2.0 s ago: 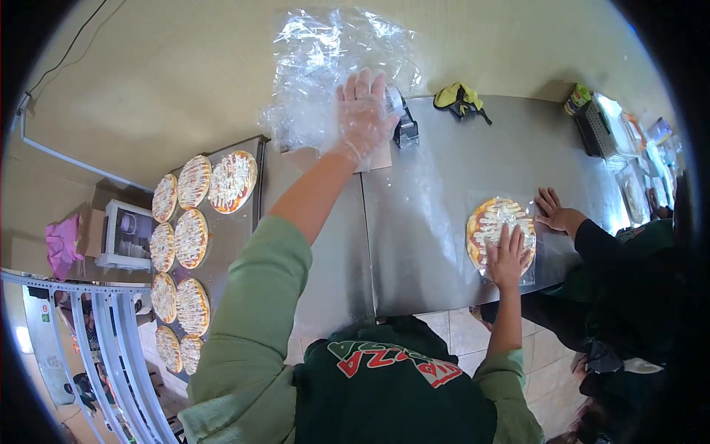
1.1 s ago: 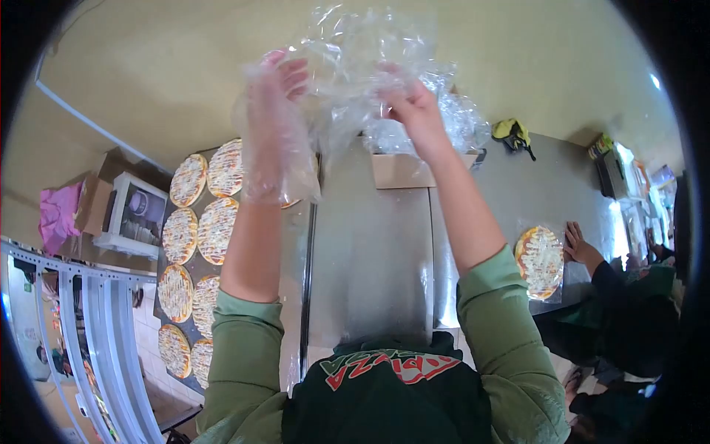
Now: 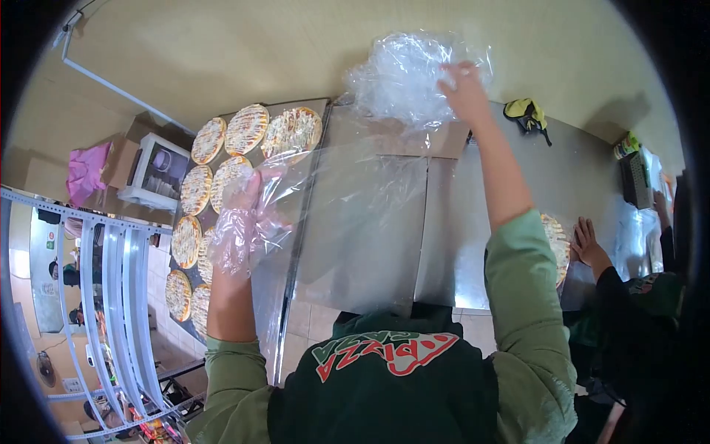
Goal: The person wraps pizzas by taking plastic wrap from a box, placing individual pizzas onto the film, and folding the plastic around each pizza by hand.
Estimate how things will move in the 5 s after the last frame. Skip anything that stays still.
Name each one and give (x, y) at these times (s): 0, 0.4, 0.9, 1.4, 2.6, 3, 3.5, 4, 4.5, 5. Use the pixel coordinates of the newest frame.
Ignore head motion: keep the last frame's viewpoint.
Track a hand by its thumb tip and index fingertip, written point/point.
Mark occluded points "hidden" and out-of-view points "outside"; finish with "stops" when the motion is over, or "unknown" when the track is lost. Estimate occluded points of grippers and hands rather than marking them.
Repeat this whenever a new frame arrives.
plastic-wrapped pizza: (554, 249) (554, 249) (554, 249) (554, 249) (537, 253) (517, 259) stops
cheese pizza with sauce drizzle: (206, 255) (206, 255) (206, 255) (206, 255) (206, 255) (206, 255) (206, 255) (206, 255) (218, 246) (337, 250)
clear plastic wrap sheet: (322, 189) (357, 230) (349, 240) (352, 206) (413, 268) (402, 272) (412, 262) stops
crumpled clear plastic wrap: (460, 72) (501, 82) (501, 82) (501, 82) (501, 82) (501, 82) (501, 82) (501, 82) (501, 82) hidden
left hand: (254, 172)/(274, 176) (329, 294)/(345, 274) (323, 225)/(332, 227) (287, 219)/(297, 237) (402, 270)/(400, 225) (390, 276)/(389, 246) (354, 290)/(349, 255) (204, 293)/(222, 285) (202, 249)/(207, 233) (304, 241)/(327, 232)
right hand: (438, 80)/(441, 77) (457, 167)/(415, 200) (343, 231)/(341, 223) (373, 229)/(367, 228) (519, 259)/(521, 249) (434, 268)/(435, 243) (447, 245)/(451, 218) (436, 251)/(435, 229) (435, 279)/(438, 241) (461, 258)/(467, 239)

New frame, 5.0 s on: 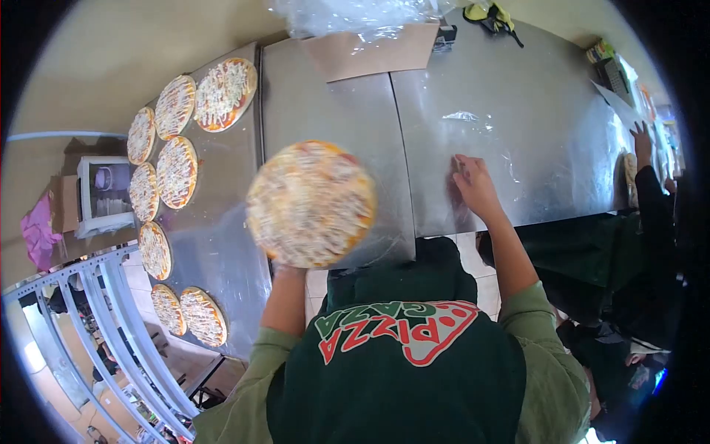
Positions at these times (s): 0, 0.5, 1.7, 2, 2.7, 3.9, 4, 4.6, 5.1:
cheese pizza with sauce drizzle: (311, 204) (408, 188) (376, 193) (384, 193) (400, 194) (383, 192) (382, 192) (526, 167) (543, 165)
clear plastic wrap sheet: (416, 183) (416, 183) (408, 185) (406, 181) (417, 176) (381, 194) (379, 193) (522, 167) (542, 166)
left hand: (269, 206)/(292, 186) (365, 181)/(395, 174) (375, 211)/(365, 179) (409, 202)/(406, 166) (464, 134)/(461, 92) (307, 203)/(310, 197) (315, 215)/(322, 212) (470, 6)/outside outside
right hand: (457, 178)/(458, 155) (471, 166)/(475, 151) (431, 219)/(434, 217) (466, 200)/(476, 192) (500, 176)/(496, 177) (425, 168)/(433, 166) (410, 167)/(417, 168) (552, 171)/(563, 167) (532, 143)/(552, 128)

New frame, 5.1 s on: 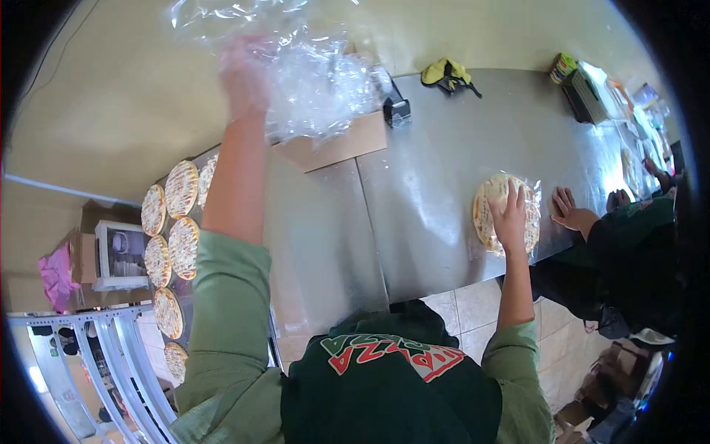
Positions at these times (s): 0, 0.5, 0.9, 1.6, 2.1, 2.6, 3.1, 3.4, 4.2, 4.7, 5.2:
cheese pizza with sauce drizzle: (506, 215) (481, 233) stops
clear plastic wrap sheet: (508, 215) (482, 234) stops
clear plastic wrap sheet: (250, 33) (176, 145) (166, 225) (300, 258) (296, 250) (296, 273) (336, 258) (355, 262) (349, 276) (344, 276) (351, 272)
left hand: (262, 39)/(258, 40) (160, 164)/(171, 148) (137, 245)/(140, 230) (246, 279)/(248, 272) (235, 294)/(243, 307) (223, 286)/(236, 292) (249, 270)/(234, 265) (354, 293)/(334, 254) (351, 316)/(322, 269) (227, 411)/(239, 404) (203, 388)/(194, 373)
right hand: (489, 199)/(509, 178) (292, 90)/(288, 84) (309, 93)/(310, 82) (322, 264)/(331, 258) (332, 257)/(331, 250) (380, 207)/(377, 216) (427, 200)/(433, 203) (428, 200)/(435, 199) (420, 268)/(395, 216) (413, 233)/(398, 216) (413, 227)/(402, 206)

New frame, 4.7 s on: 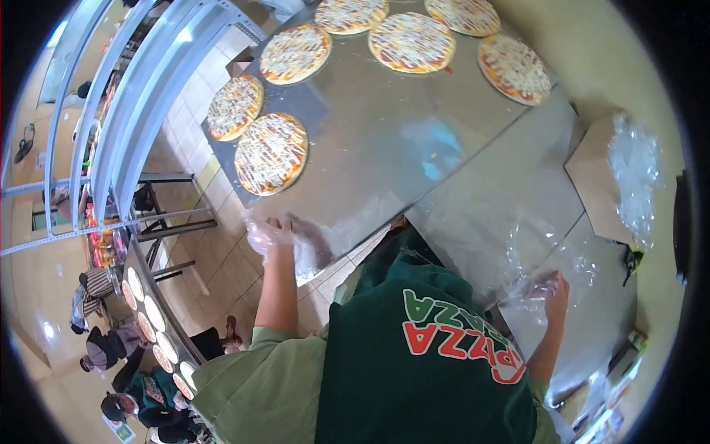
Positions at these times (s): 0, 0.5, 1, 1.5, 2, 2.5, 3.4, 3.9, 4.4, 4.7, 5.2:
cheese pizza with sauce drizzle: (272, 153) (272, 146) (449, 181) (534, 270) (531, 264) (531, 264) (531, 264) (531, 264) (529, 265) (516, 253) (515, 249)
clear plastic wrap sheet: (499, 250) (500, 252) (524, 261) (524, 261) (524, 261) (499, 235) (530, 254) (531, 269) (527, 261) (516, 253) (513, 249)
left hand: (245, 214)/(257, 212) (241, 160)/(254, 136) (421, 152)/(447, 153) (528, 240)/(541, 251) (506, 184)/(500, 164) (489, 181)/(480, 170) (542, 290)/(560, 275) (556, 299)/(584, 277) (541, 284)/(564, 280) (525, 240)/(540, 220) (489, 200)/(484, 206)
right hand: (549, 290)/(558, 272) (549, 285)/(562, 269) (539, 294)/(564, 274) (548, 299)/(564, 280) (513, 287)/(524, 273) (437, 249)/(438, 243) (553, 309)/(556, 315) (552, 319)/(549, 314) (494, 280)/(498, 273) (484, 283)/(486, 280) (541, 258)/(539, 251)

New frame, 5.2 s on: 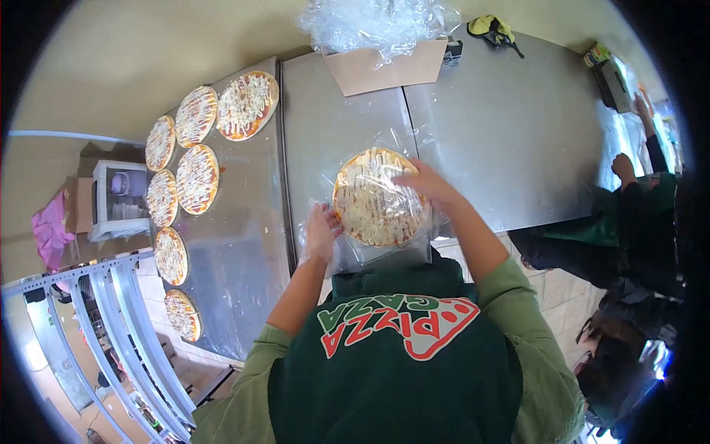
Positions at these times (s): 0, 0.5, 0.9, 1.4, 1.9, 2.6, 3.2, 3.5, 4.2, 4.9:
cheese pizza with sauce drizzle: (382, 198) (428, 201) (542, 164) (557, 155) (557, 155) (557, 155) (557, 155) hidden hidden hidden
clear plastic wrap sheet: (379, 200) (424, 204) (543, 163) (558, 155) (558, 155) (558, 155) (558, 155) hidden hidden hidden
clear plastic wrap sheet: (361, 211) (397, 154) (407, 174) (384, 166) (353, 184) (375, 207) (367, 198) (385, 219) (367, 202) (351, 184)
left hand: (319, 204)/(332, 205) (357, 171)/(339, 163) (354, 171)/(344, 169) (334, 210)/(335, 209) (366, 222)/(369, 198) (388, 229)/(375, 200) (319, 184)/(327, 193) (395, 179)/(376, 187) (315, 194)/(318, 199) (301, 197)/(307, 209)
right hand: (396, 178)/(398, 171) (456, 196)/(448, 176) (565, 162)/(560, 156) (394, 224)/(390, 201) (430, 221)/(425, 218) (425, 177)/(425, 187) (540, 135)/(534, 143) (429, 206)/(416, 190) (356, 182)/(351, 175) (357, 188)/(364, 183)

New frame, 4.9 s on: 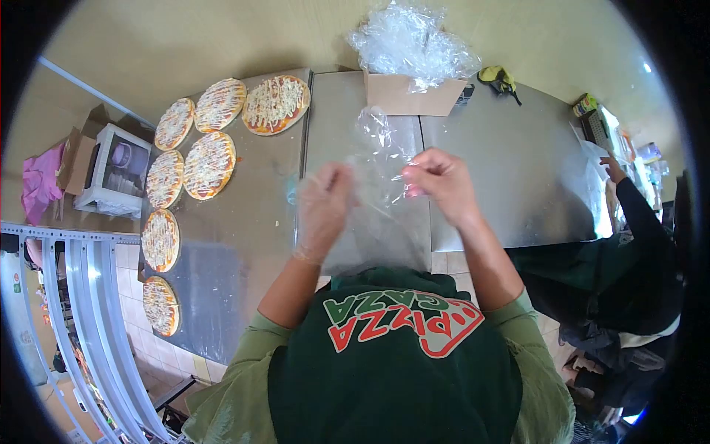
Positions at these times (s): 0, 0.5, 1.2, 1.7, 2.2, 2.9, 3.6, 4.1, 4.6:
cheese pizza with sauce drizzle: (161, 306) (161, 306) (161, 306) (161, 306) (161, 306) (161, 306) (156, 302) (172, 284) (400, 178)
clear plastic wrap sheet: (379, 183) (377, 176) (385, 181) (401, 215) (418, 215) (401, 209) (429, 207) stops
left hand: (355, 174)/(356, 187) (342, 167)/(348, 172) (305, 159)/(315, 175) (343, 178)/(331, 171) (433, 199)/(423, 156) (356, 225)/(330, 183) (164, 349)/(165, 322) (151, 287)/(151, 259) (351, 170)/(386, 151)
right hand: (406, 173)/(409, 172) (410, 173)/(411, 168) (479, 168)/(475, 168) (492, 189)/(492, 189) (506, 197)/(507, 196) (462, 230)/(455, 185) (457, 235)/(444, 203) (451, 235)/(445, 218) (470, 246)/(482, 207)

